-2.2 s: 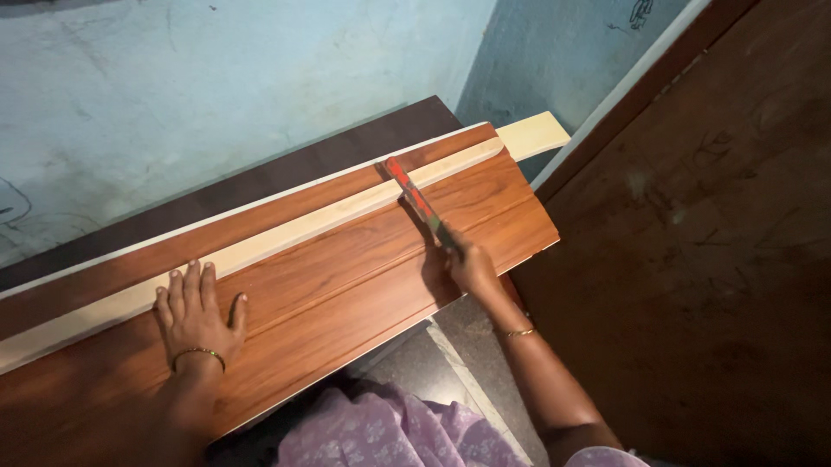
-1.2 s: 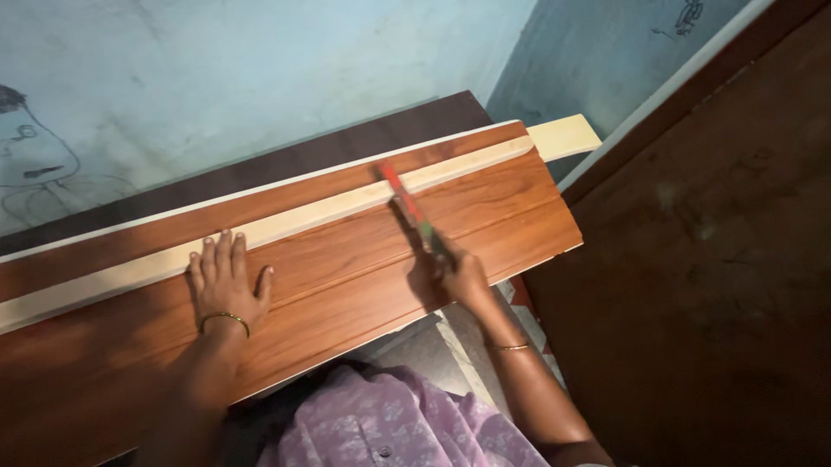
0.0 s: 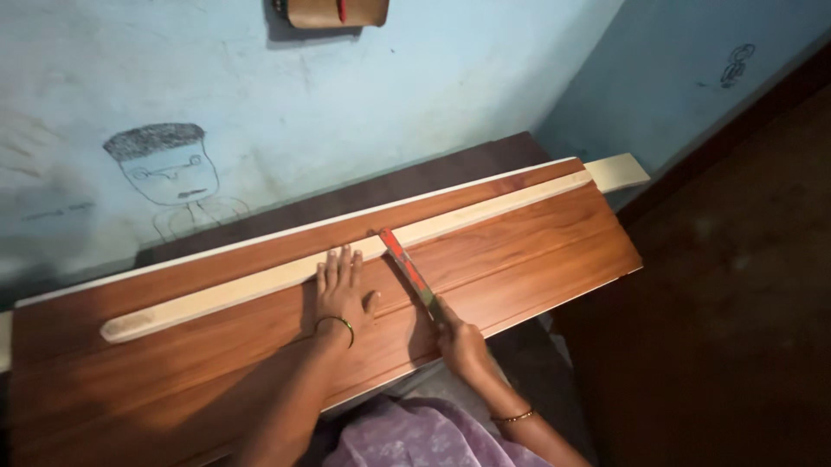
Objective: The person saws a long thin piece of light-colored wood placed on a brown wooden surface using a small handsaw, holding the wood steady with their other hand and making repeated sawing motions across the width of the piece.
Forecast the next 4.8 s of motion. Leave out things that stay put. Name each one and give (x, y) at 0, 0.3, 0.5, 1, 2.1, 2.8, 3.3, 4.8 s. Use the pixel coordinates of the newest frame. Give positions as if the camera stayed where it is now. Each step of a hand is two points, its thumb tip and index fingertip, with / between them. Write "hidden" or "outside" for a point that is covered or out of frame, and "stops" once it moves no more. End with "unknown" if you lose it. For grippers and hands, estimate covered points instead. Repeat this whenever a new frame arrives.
red and green hacksaw blade: (423, 292) (458, 288) (418, 294) (416, 288) (362, 311) (440, 296) (439, 289) hidden
dark brown wooden door: (747, 285) (747, 285) (747, 285) (747, 285) (747, 285) (747, 285) (747, 285) (775, 294)
left hand: (375, 291)/(354, 251) (304, 313)/(272, 281) (282, 324)/(250, 289) (284, 324)/(255, 288) (285, 323)/(254, 288) (288, 324)/(257, 289) (289, 325)/(257, 288) (276, 327)/(242, 293)
right hand: (445, 327)/(440, 295) (471, 314)/(468, 290) (429, 323)/(428, 296) (426, 320)/(427, 291) (380, 349)/(377, 311) (438, 333)/(449, 298) (441, 332)/(452, 302) outside

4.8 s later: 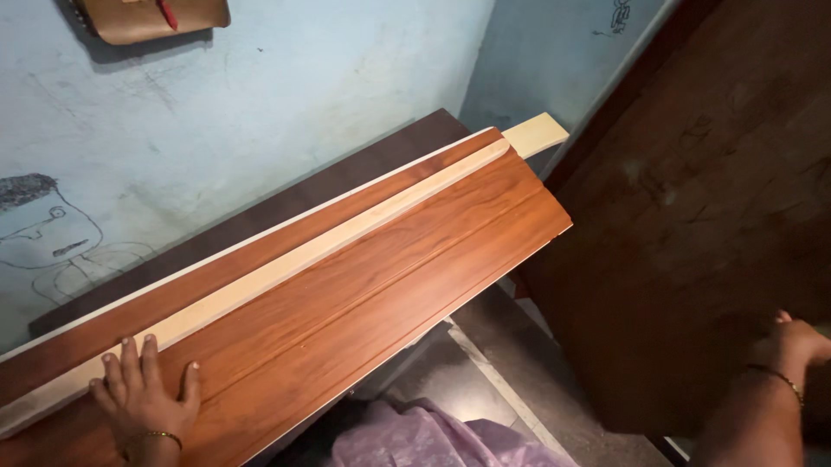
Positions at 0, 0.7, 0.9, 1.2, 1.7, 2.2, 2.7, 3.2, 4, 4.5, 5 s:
red and green hacksaw blade: hidden hidden (552, 257) (441, 249) (337, 280) (364, 280) (313, 308) (196, 381) (197, 368) (202, 362) (191, 352)
dark brown wooden door: (708, 227) (532, 341) stops
left hand: (193, 367)/(147, 339) (196, 362)/(154, 332) (196, 364)/(151, 333) (189, 366)/(143, 335) (182, 369)/(136, 340) (186, 370)/(141, 342) (87, 426)/(15, 416) (28, 462)/outside (64, 455)/outside (64, 454)/outside (67, 452)/outside
right hand: outside/(792, 309) (623, 301)/(612, 300) (553, 280)/(556, 277) (446, 271)/(454, 263) (356, 304)/(352, 280) (368, 303)/(366, 277) (328, 332)/(325, 311) (227, 414)/(212, 377) (218, 401)/(221, 365) (218, 408)/(227, 359) (207, 377)/(216, 349)

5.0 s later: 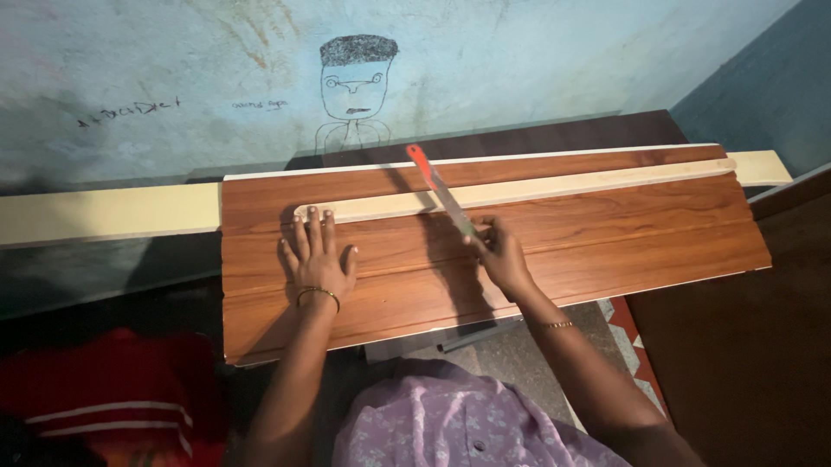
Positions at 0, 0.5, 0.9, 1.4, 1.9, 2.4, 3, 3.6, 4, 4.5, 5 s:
red and green hacksaw blade: (460, 218) (420, 198) (424, 196) (430, 194) (430, 195) (432, 198) (509, 231) (545, 192) (533, 179) stops
left hand: (354, 249)/(326, 211) (353, 249)/(332, 214) (352, 250)/(329, 214) (353, 250)/(330, 212) (354, 251)/(327, 213) (356, 250)/(328, 210) (370, 242)/(344, 208) (487, 230)/(462, 190) stops
right hand: (467, 242)/(475, 225) (437, 196)/(431, 195) (444, 199)/(437, 192) (444, 201)/(432, 190) (444, 203)/(433, 192) (446, 201)/(435, 192) (532, 240)/(525, 234) (563, 195)/(556, 189) (550, 181)/(541, 176) (550, 182)/(536, 172) (544, 179)/(536, 171)

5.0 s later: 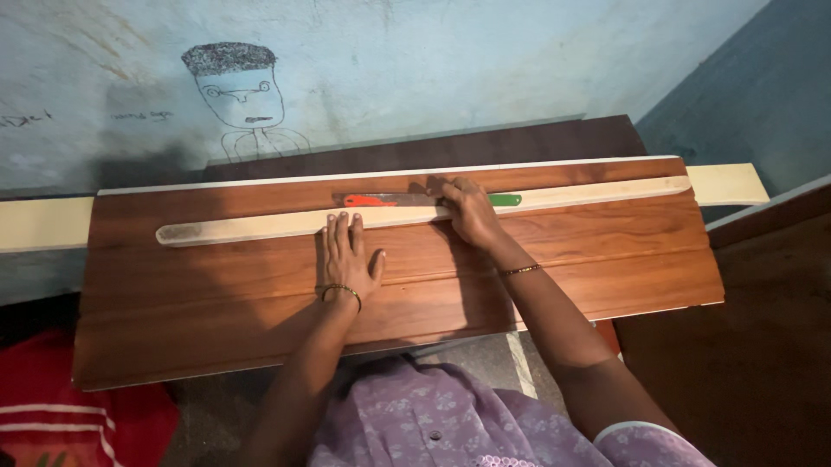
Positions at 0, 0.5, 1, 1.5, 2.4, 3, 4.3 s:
red and green hacksaw blade: (432, 200) (446, 211) (460, 222) (491, 220) (435, 233) (555, 226) (640, 229)
left hand: (381, 251)/(354, 215) (382, 252)/(354, 221) (381, 250)/(354, 219) (382, 250)/(355, 219) (381, 249)/(355, 218) (381, 246)/(354, 213) (441, 244)/(428, 202)
right hand: (448, 200)/(437, 191) (458, 218)/(448, 203) (466, 247)/(469, 221) (498, 241)/(496, 218) (453, 254)/(445, 222) (558, 251)/(561, 225) (639, 246)/(647, 220)

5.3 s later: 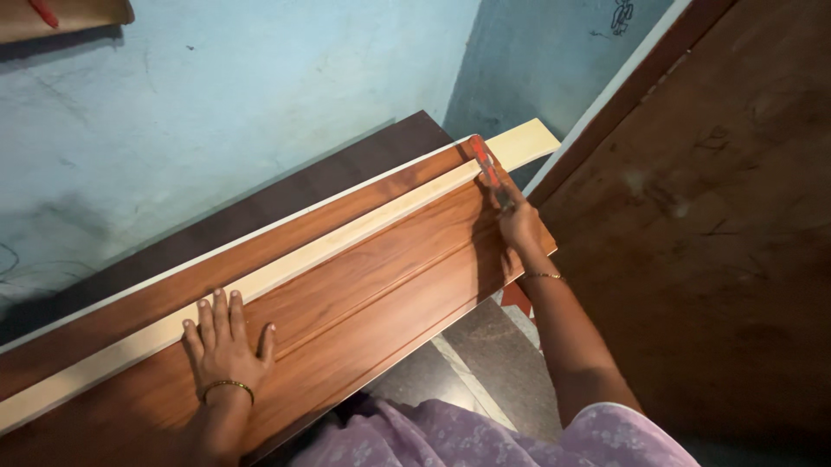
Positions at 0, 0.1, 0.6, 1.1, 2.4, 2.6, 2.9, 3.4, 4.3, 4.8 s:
red and green hacksaw blade: (501, 192) (497, 198) (503, 200) (502, 196) (390, 270) (377, 274) (412, 261) (370, 277) (248, 351) (263, 351)
left hand: (270, 327)/(231, 292) (269, 325)/(231, 291) (265, 326)/(229, 292) (270, 323)/(231, 288) (264, 331)/(226, 298) (264, 330)/(226, 298) (270, 335)/(229, 299) (143, 404)/(71, 384) (142, 420)/(86, 385) outside
right hand: (504, 208)/(502, 183) (503, 213)/(499, 189) (510, 213)/(505, 188) (506, 209)/(504, 185) (402, 284)/(394, 256) (392, 286)/(382, 265) (410, 272)/(408, 254) (375, 293)/(371, 274) (253, 370)/(247, 341) (265, 358)/(263, 332)

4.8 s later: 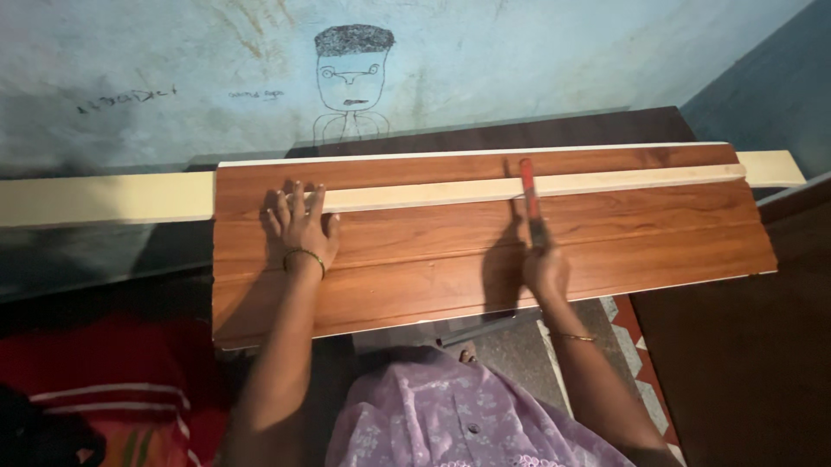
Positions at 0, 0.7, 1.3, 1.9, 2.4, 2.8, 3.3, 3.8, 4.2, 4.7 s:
red and green hacksaw blade: (536, 231) (514, 242) (601, 265) (623, 273) (664, 255) (671, 251) (723, 243) (773, 221) (773, 225) (730, 223)
left hand: (337, 217)/(320, 187) (398, 221)/(384, 183) (438, 201)/(441, 178) (433, 203)/(437, 176) (436, 197)/(429, 169) (531, 219)/(521, 175) (527, 214)/(515, 175) (530, 213)/(521, 173) (528, 212)/(515, 172) (520, 210)/(505, 172)
right hand: (538, 237)/(542, 217) (510, 251)/(513, 220) (597, 277)/(597, 255) (617, 280)/(610, 269) (651, 272)/(648, 257) (667, 268)/(668, 251) (723, 250)/(732, 234) (778, 234)/(783, 215) (773, 240)/(777, 221) (730, 239)/(731, 219)

